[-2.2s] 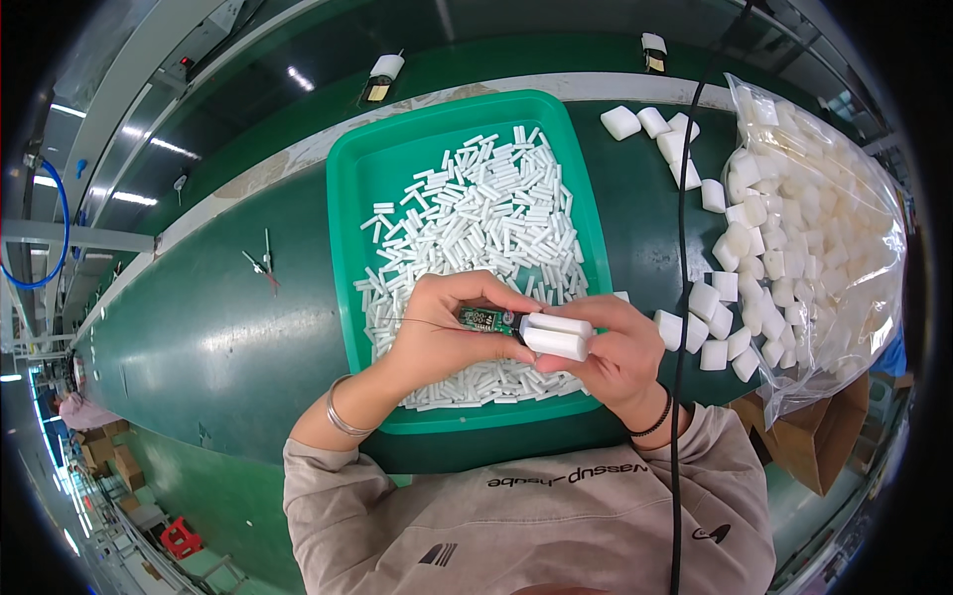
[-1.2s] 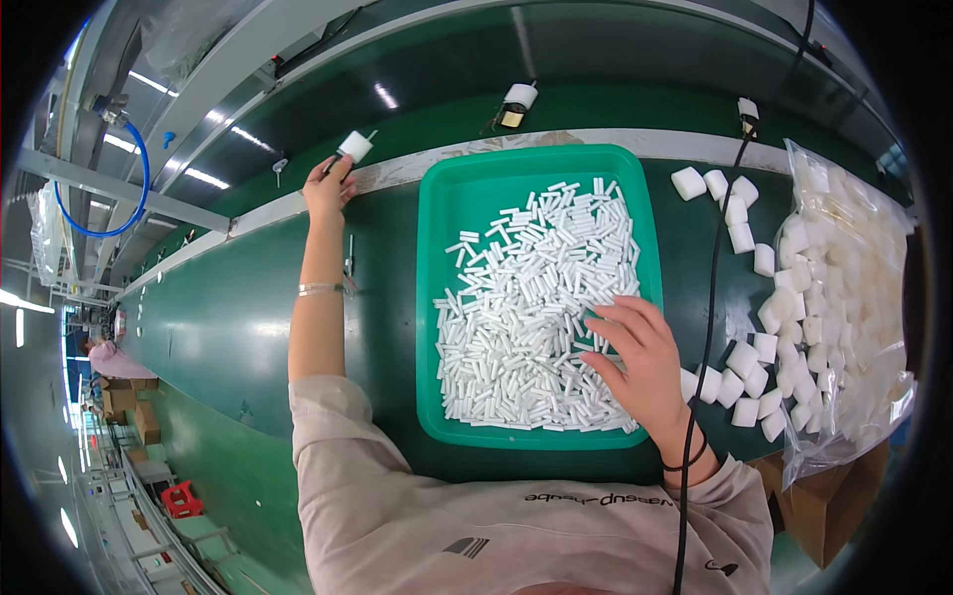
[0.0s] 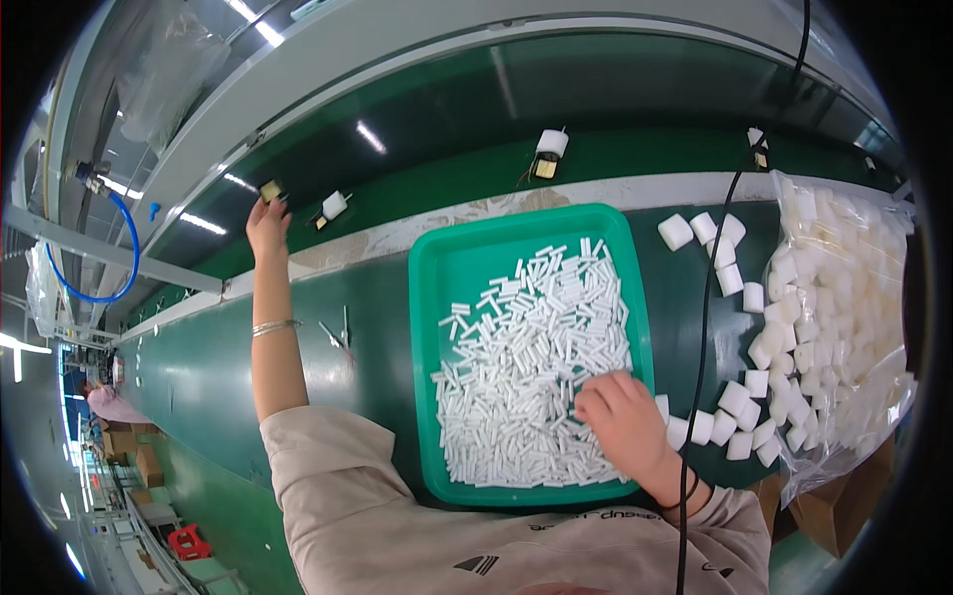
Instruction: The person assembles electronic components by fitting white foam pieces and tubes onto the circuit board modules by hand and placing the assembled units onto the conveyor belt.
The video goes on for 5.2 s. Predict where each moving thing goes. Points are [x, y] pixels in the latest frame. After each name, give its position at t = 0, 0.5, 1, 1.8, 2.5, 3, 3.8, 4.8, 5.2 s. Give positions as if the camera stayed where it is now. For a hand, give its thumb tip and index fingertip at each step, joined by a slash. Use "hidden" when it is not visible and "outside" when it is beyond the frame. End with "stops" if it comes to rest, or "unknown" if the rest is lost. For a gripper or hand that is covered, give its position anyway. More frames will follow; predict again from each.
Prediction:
circuit board module: [271, 192] [556, 388] [545, 374] [569, 394] [544, 377] [537, 382] [559, 409] [332, 275] [289, 246]
white foam piece: hidden hidden hidden hidden [712, 277] [614, 376] [617, 410] [327, 208] [301, 212]
small white tube: hidden [607, 399] [605, 401] [604, 413] [604, 374] [607, 389] hidden hidden hidden
left hand: [276, 203]/[265, 196] [557, 378]/[540, 308] [556, 382]/[547, 323] [589, 428]/[578, 382] [567, 392]/[552, 355] [562, 405]/[552, 364] [585, 443]/[585, 406] [320, 221]/[325, 224] [277, 233]/[283, 233]
right hand: [585, 414]/[587, 403] [606, 411]/[603, 395] [607, 411]/[607, 395] [605, 423]/[616, 408] [701, 304]/[712, 287] [603, 410]/[612, 375] [599, 444]/[637, 428] [576, 427]/[580, 408] [578, 424]/[582, 406]

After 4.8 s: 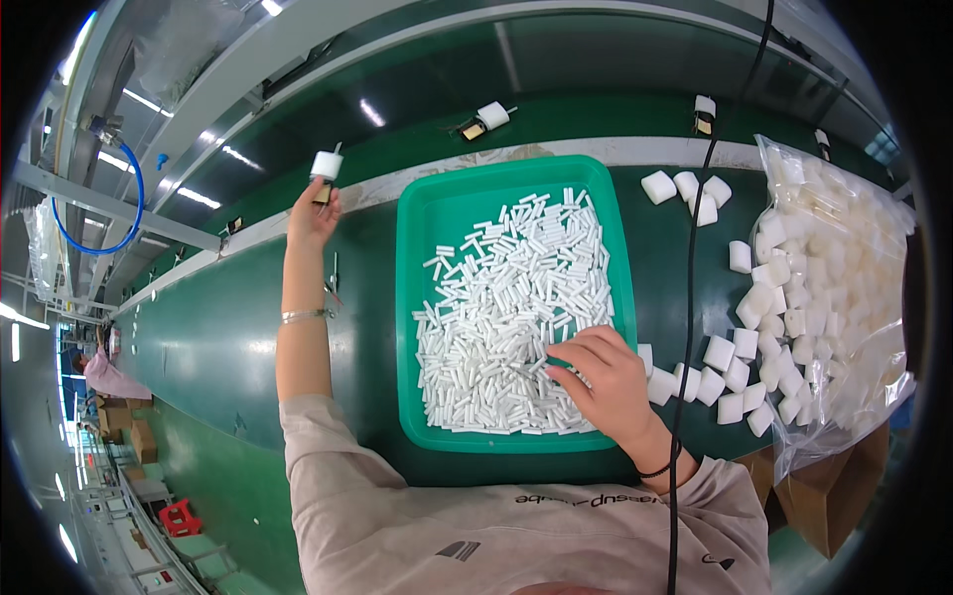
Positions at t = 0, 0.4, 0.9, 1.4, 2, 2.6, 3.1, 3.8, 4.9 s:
circuit board module: [322, 192] [286, 187] [283, 168] stops
circuit board module: [234, 226] [234, 226] [230, 221] [248, 205] [273, 185] [291, 147] [517, 305] [506, 297] [539, 326]
white foam piece: [326, 165] [302, 172] [360, 153] stops
small white tube: hidden hidden hidden hidden hidden [571, 342] [600, 339] [602, 331] [585, 344]
left hand: [319, 177]/[324, 182] [277, 192]/[283, 194] [257, 213]/[250, 213] [265, 216]/[250, 202] [276, 195]/[269, 177] [322, 157]/[322, 157] [536, 313]/[540, 275] [518, 291]/[526, 279] [561, 358]/[556, 290]
right hand: [556, 372]/[560, 351] [559, 370]/[563, 351] [555, 378]/[561, 340] [563, 391]/[568, 365] [568, 375]/[565, 363] [585, 347]/[580, 336] [593, 346]/[595, 330] [601, 339]/[605, 324] [590, 352]/[595, 339]

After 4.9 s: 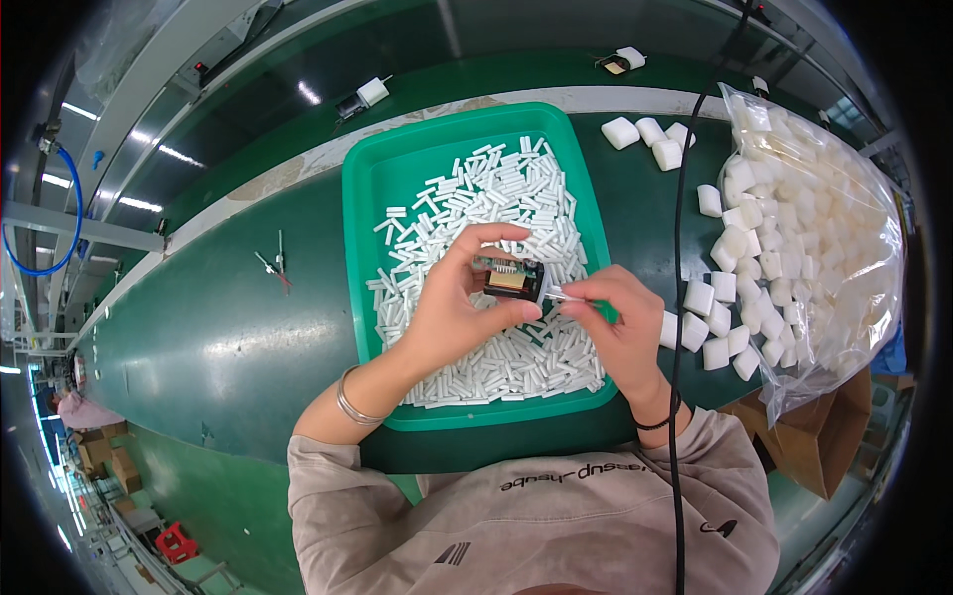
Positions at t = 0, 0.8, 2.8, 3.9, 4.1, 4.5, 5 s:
circuit board module: [512, 278] [488, 258] [502, 306] [508, 306] [345, 153] [233, 166] [268, 147]
white foam piece: [710, 201] [731, 197] [578, 316] [573, 308] [384, 131] [249, 149] [281, 127]
small white tube: [561, 296] [559, 263] [571, 311] hidden hidden hidden hidden
left hand: [537, 314]/[524, 239] [524, 289]/[511, 243] [534, 334]/[533, 289] [531, 320]/[530, 282] [368, 163]/[362, 147] [241, 155]/[233, 157] [223, 185]/[203, 168]
right hand: [567, 305]/[572, 289] [694, 208]/[707, 186] [568, 334]/[618, 271] [556, 334]/[582, 269] [565, 324]/[575, 269] [532, 346]/[524, 320] [521, 372]/[516, 344]

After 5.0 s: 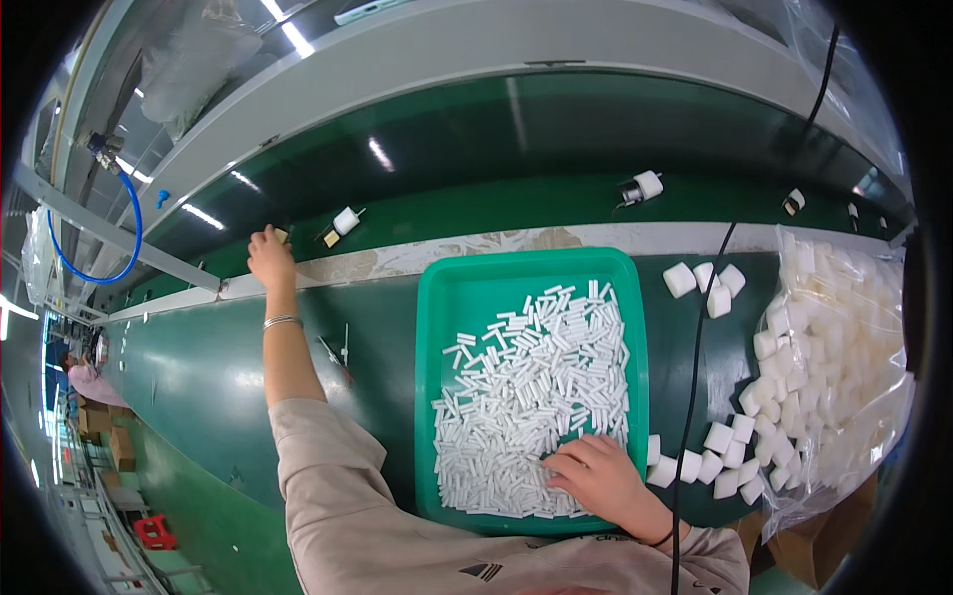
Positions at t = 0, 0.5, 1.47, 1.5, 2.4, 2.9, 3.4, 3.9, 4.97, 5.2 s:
circuit board module: [278, 235] [441, 287] [551, 458] [556, 463] [581, 473] [576, 462] [553, 452] [565, 474] [470, 357] [319, 258]
white foam piece: hidden hidden hidden hidden hidden [657, 435] [651, 433] [616, 457] [526, 347] [341, 243]
small white tube: hidden hidden [599, 444] [599, 445] [619, 459] [615, 441] [600, 414] [611, 460] hidden hidden
left hand: [286, 247]/[268, 226] [452, 294]/[432, 257] [562, 436]/[538, 386] [566, 439]/[544, 389] [589, 473]/[588, 406] [587, 454]/[584, 408] [562, 440]/[555, 395] [578, 484]/[570, 442] [501, 353]/[492, 324] [335, 244]/[329, 243]
right hand: [554, 487]/[554, 466] [556, 476]/[571, 460] [607, 449]/[599, 435] [607, 449]/[600, 434] [617, 467]/[632, 453] [663, 439]/[662, 418] [650, 436]/[649, 410] [606, 461]/[620, 435] [587, 470]/[625, 420] [584, 457]/[588, 438]

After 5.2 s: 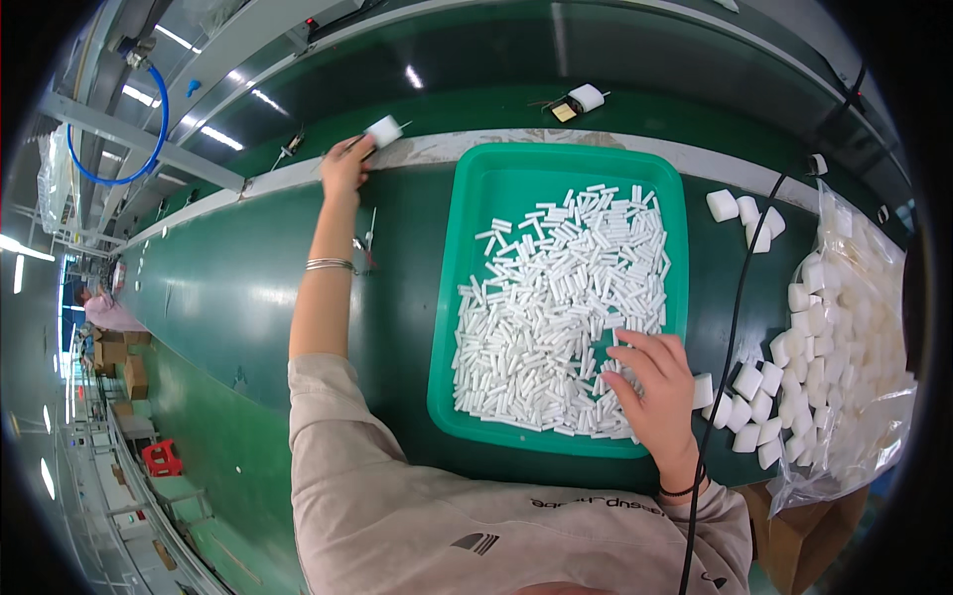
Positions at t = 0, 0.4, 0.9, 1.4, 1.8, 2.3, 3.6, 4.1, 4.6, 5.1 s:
circuit board module: [359, 146] [363, 127] stops
circuit board module: [293, 144] [293, 144] [292, 95] [552, 276] [561, 322] [573, 347] [575, 316] [575, 330] [578, 332] [576, 360]
white foam piece: hidden [710, 408] [710, 408] [710, 408] [710, 408] [710, 408] [704, 361] [677, 341] [628, 368] [636, 373]
small white tube: hidden hidden hidden [658, 351] [666, 356] [637, 360] [638, 339] [642, 356] [646, 359] [643, 376]
left hand: [377, 137]/[369, 137] [299, 158]/[276, 149] [299, 135]/[279, 134] [592, 310]/[594, 264] [602, 359]/[606, 320] [603, 377]/[617, 342] [601, 352]/[607, 314] [598, 371]/[603, 321] [600, 375]/[608, 326] [600, 394]/[600, 350]
right hand: [616, 376]/[623, 353] [594, 414]/[605, 369] [603, 397]/[604, 387] [656, 360]/[659, 342] [660, 367]/[666, 349] [648, 369]/[655, 355] [704, 378]/[718, 350] [671, 363]/[691, 321] [623, 391]/[640, 358] [623, 392]/[647, 367]

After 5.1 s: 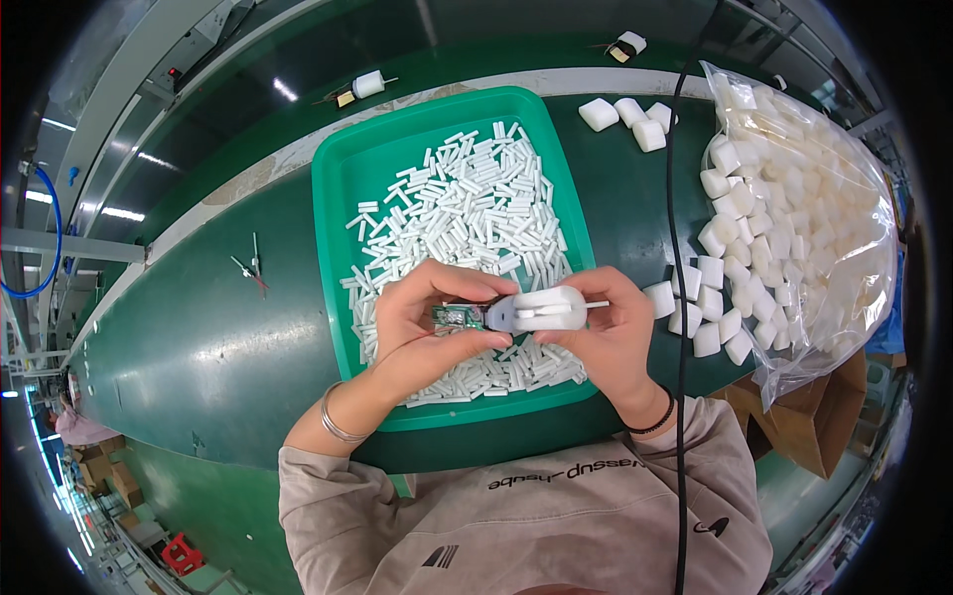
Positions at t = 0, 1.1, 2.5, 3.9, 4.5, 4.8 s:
circuit board module: [474, 315] [480, 310] hidden [232, 111] stops
circuit board module: hidden [153, 203] [153, 203] [153, 203] [170, 179] [178, 168]
white foam piece: [551, 309] [549, 316] [232, 137] [248, 118] stops
left hand: [508, 344]/[486, 297] [518, 339]/[506, 298] [242, 140]/[197, 139] [193, 220]/[178, 213] [194, 204]/[200, 204] [202, 196]/[198, 189]
right hand: [536, 334]/[554, 299] [544, 345]/[580, 329] [516, 340]/[514, 310] [528, 338]/[515, 317] [514, 358]/[509, 326] [517, 359]/[509, 328]

